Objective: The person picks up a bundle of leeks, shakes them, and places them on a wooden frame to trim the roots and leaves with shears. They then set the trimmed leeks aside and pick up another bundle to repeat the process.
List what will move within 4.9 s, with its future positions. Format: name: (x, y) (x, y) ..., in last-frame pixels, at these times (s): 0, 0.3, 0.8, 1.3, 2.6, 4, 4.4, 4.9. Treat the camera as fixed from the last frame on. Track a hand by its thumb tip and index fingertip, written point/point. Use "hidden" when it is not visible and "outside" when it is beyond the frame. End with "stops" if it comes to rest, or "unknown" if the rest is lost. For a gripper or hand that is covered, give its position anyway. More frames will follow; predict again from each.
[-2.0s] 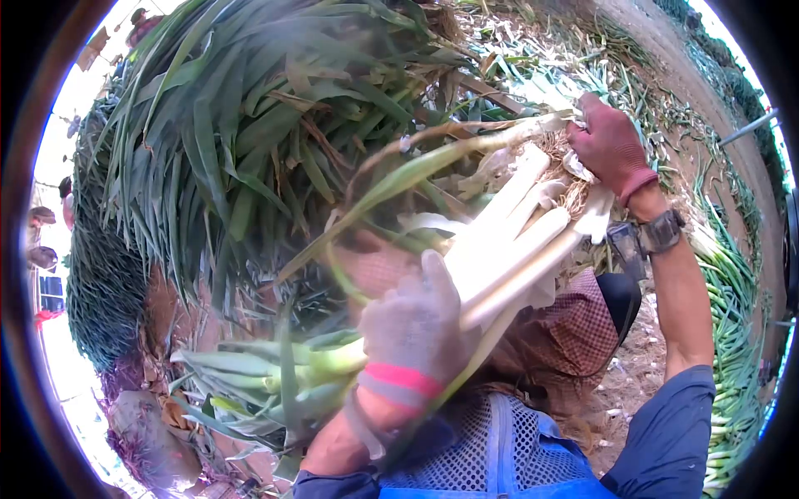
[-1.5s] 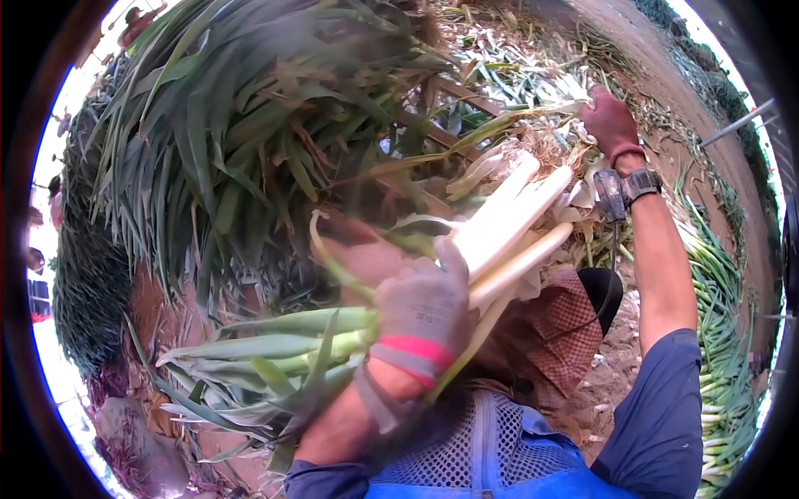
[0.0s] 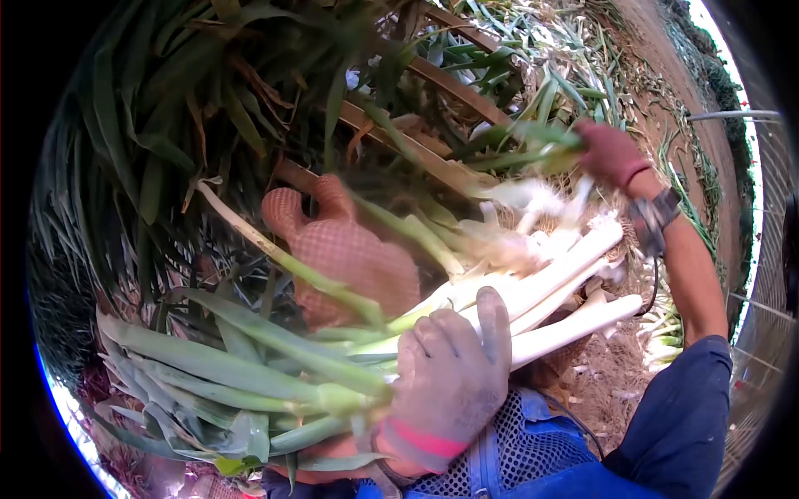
bundle of peeled white leeks: (424, 343) (425, 345) (400, 374) (395, 360) (361, 376) (369, 389) (370, 347) (334, 305)
left hand: (472, 337)/(473, 288) (474, 345)/(478, 303) (484, 375)/(497, 338) (462, 366)/(473, 333) (457, 384)/(466, 342) (449, 403)/(458, 368) (431, 369)/(394, 314) (336, 363)/(275, 280)
right hand: (581, 152)/(580, 136) (636, 96)/(641, 76) (461, 310)/(482, 257) (570, 123)/(570, 114) (369, 271)/(382, 266) outside (678, 128)/(658, 116) (499, 265)/(516, 201)

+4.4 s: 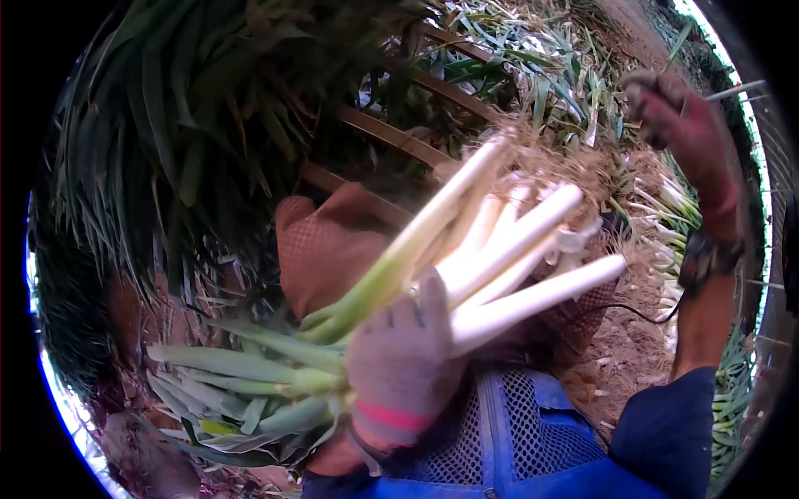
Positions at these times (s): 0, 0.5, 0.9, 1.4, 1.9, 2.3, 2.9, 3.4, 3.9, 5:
bundle of peeled white leeks: (406, 306) (372, 269) (377, 262) (355, 267) (363, 250) (418, 313) (380, 288) (406, 292) (404, 289) (385, 304)
left hand: (462, 328)/(427, 268) (374, 321)/(317, 248) (363, 319)/(327, 263) (328, 323)/(315, 270) (382, 312)/(346, 252) (410, 290)/(389, 210) (383, 427)/(370, 403) (365, 321)/(346, 297) (152, 305)/(147, 298) (131, 351)/(121, 355)
right hand: (637, 87)/(624, 85) (514, 231)/(522, 179) (412, 220)/(414, 194) (489, 210)/(492, 166) (570, 263)/(584, 218) (378, 201)/(428, 164) (418, 156)/(478, 156) (447, 170)/(505, 172) (457, 168)/(498, 173) (463, 169)/(507, 180)

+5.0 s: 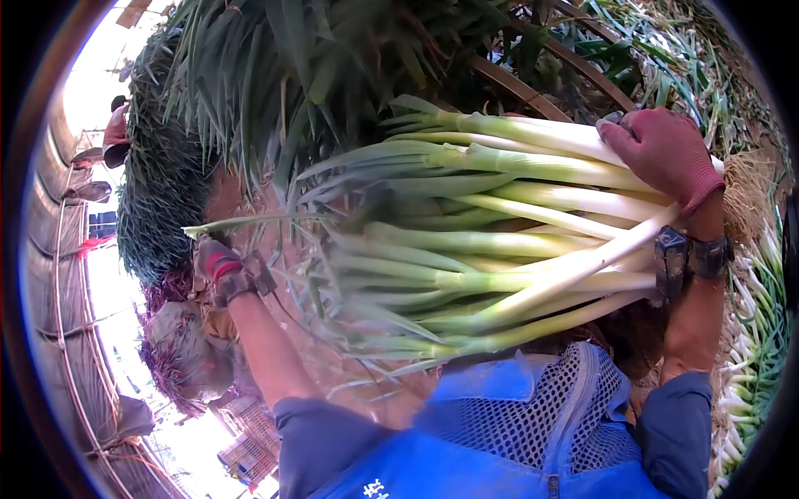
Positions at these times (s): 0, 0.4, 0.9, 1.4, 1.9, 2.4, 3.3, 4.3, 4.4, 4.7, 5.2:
bundle of peeled white leeks: (506, 235) (507, 232) (508, 232) (507, 230) (503, 228) (508, 209) (500, 203) (514, 195) (506, 192) (488, 196) (485, 196)
left hand: (218, 236)/(206, 237) (165, 245)/(156, 236) (318, 238)/(313, 233) (302, 212)/(303, 206) (303, 212)/(298, 217) (539, 396)/(565, 344) (577, 275)/(595, 260) (559, 269)/(596, 244) (559, 268)/(597, 242) (534, 267)/(576, 247) (616, 232)/(639, 214)
right hand: (604, 122)/(638, 148) (605, 120)/(636, 144) (606, 122)/(638, 145) (607, 123)/(637, 148) (609, 126)/(639, 149) (600, 122)/(633, 141) (584, 134)/(634, 145) (575, 176)/(616, 168) (574, 181)/(612, 174) (567, 194)/(594, 179) (660, 190)/(651, 160)

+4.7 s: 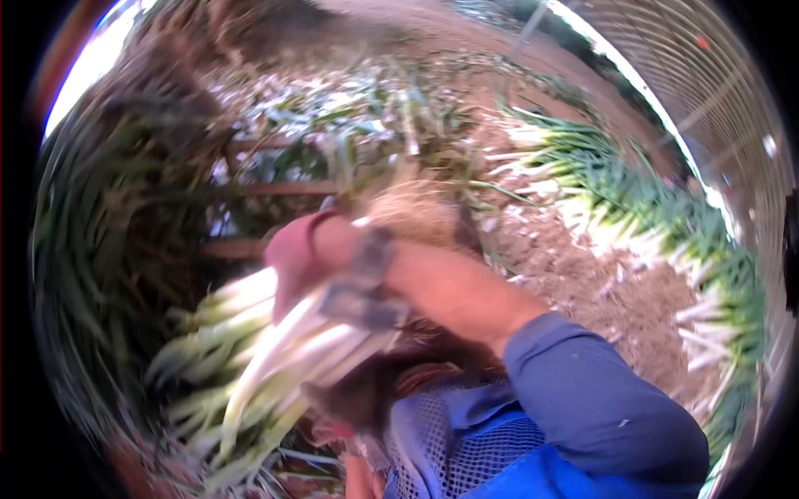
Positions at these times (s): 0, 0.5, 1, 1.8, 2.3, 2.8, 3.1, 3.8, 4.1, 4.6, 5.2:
bundle of peeled white leeks: (287, 343) (275, 350) (372, 88) (570, 148) stops
bundle of unpeeled leafy leeks: hidden hidden hidden hidden hidden hidden hidden hidden hidden (70, 136) (83, 174)
metal trimming tool with long tip: hidden hidden hidden hidden hidden hidden (417, 297) (365, 245) (303, 266) (313, 228) (320, 236)
left hand: (313, 378)/(334, 337) (330, 310)/(349, 275) (537, 89)/(528, 90) (439, 151)/(432, 151) (417, 287)/(412, 291) (404, 317)/(402, 311) (426, 304)/(421, 309) (363, 236)/(364, 221) (287, 245)/(291, 246) unknown
right hand: (281, 319)/(303, 285) (318, 262)/(316, 238) (594, 93)/(577, 101) (541, 180)/(533, 188) (502, 163)/(494, 162) (394, 295)/(398, 296) (404, 280)/(405, 281) (390, 277)/(391, 267) (352, 306)/(355, 267) (324, 267)/(321, 246) (319, 254)/(322, 244)

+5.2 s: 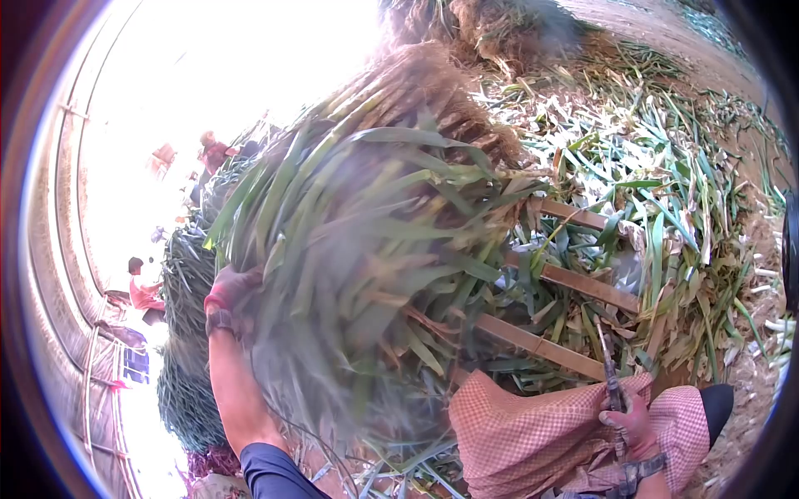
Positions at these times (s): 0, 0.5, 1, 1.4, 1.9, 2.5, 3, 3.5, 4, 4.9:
bundle of unpeeled leafy leeks: (331, 193) (333, 229) (393, 254) (465, 268) (477, 303) (491, 329) (491, 329) (512, 327) (507, 321) (508, 316)
metal trimming tool with long tip: (613, 387) (608, 400) (611, 449) (637, 450) (648, 456) (715, 359) (709, 348) (701, 361) (697, 373) (693, 404)
left hand: (263, 264)/(254, 260) (304, 312)/(300, 309) (429, 388)/(390, 388) (503, 423)/(453, 416) (518, 478)/(481, 473) (699, 480)/(717, 435) (610, 169)/(601, 149) (626, 225)/(602, 225) (636, 370)/(626, 334) (652, 390)/(638, 373)
right hand: (605, 411)/(610, 390) (602, 436)/(605, 408) (601, 480)/(605, 451) (623, 486)/(628, 459) (631, 495)/(641, 464) (705, 396)/(703, 376) (710, 398)/(709, 362) (696, 396)/(692, 371) (689, 408)/(695, 380) (683, 445)/(703, 400)

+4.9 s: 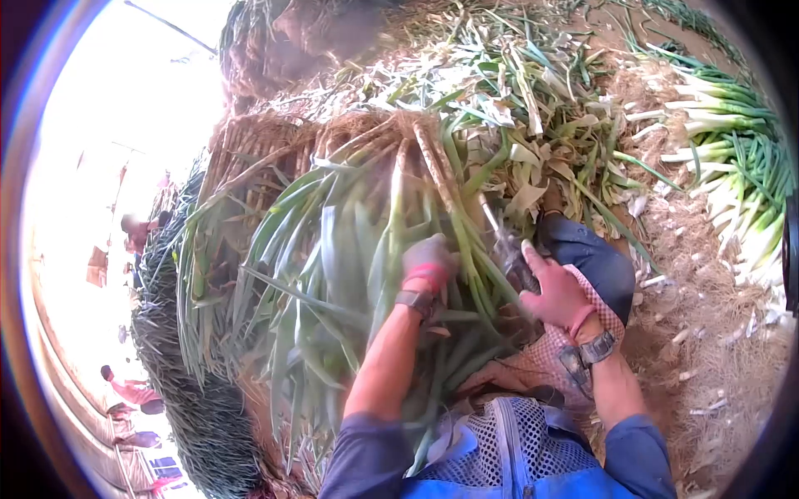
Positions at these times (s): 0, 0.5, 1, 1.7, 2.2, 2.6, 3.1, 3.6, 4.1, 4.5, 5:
metal trimming tool with long tip: (508, 249) (500, 273) (459, 207) (488, 248) (505, 287) (503, 288) (476, 221) (456, 177) (509, 256) (488, 255) (460, 182)
left hand: (462, 255)/(445, 246) (470, 246)/(459, 248) (467, 242)/(451, 244) (472, 226)/(463, 234) (476, 247)/(468, 248) (471, 249)/(467, 245) (470, 251)/(467, 246) (472, 257)/(471, 250) (455, 257)/(457, 254) (450, 255)/(453, 253) (445, 250)/(451, 243)
right hand: (525, 295)/(527, 243) (528, 299)/(513, 263) (485, 231)/(471, 196) (512, 275)/(499, 233) (533, 325)/(522, 279) (532, 326)/(520, 279) (501, 248)/(490, 206) (475, 200)/(471, 164) (532, 291)/(525, 249) (512, 281)/(503, 242) (480, 204)/(473, 171)

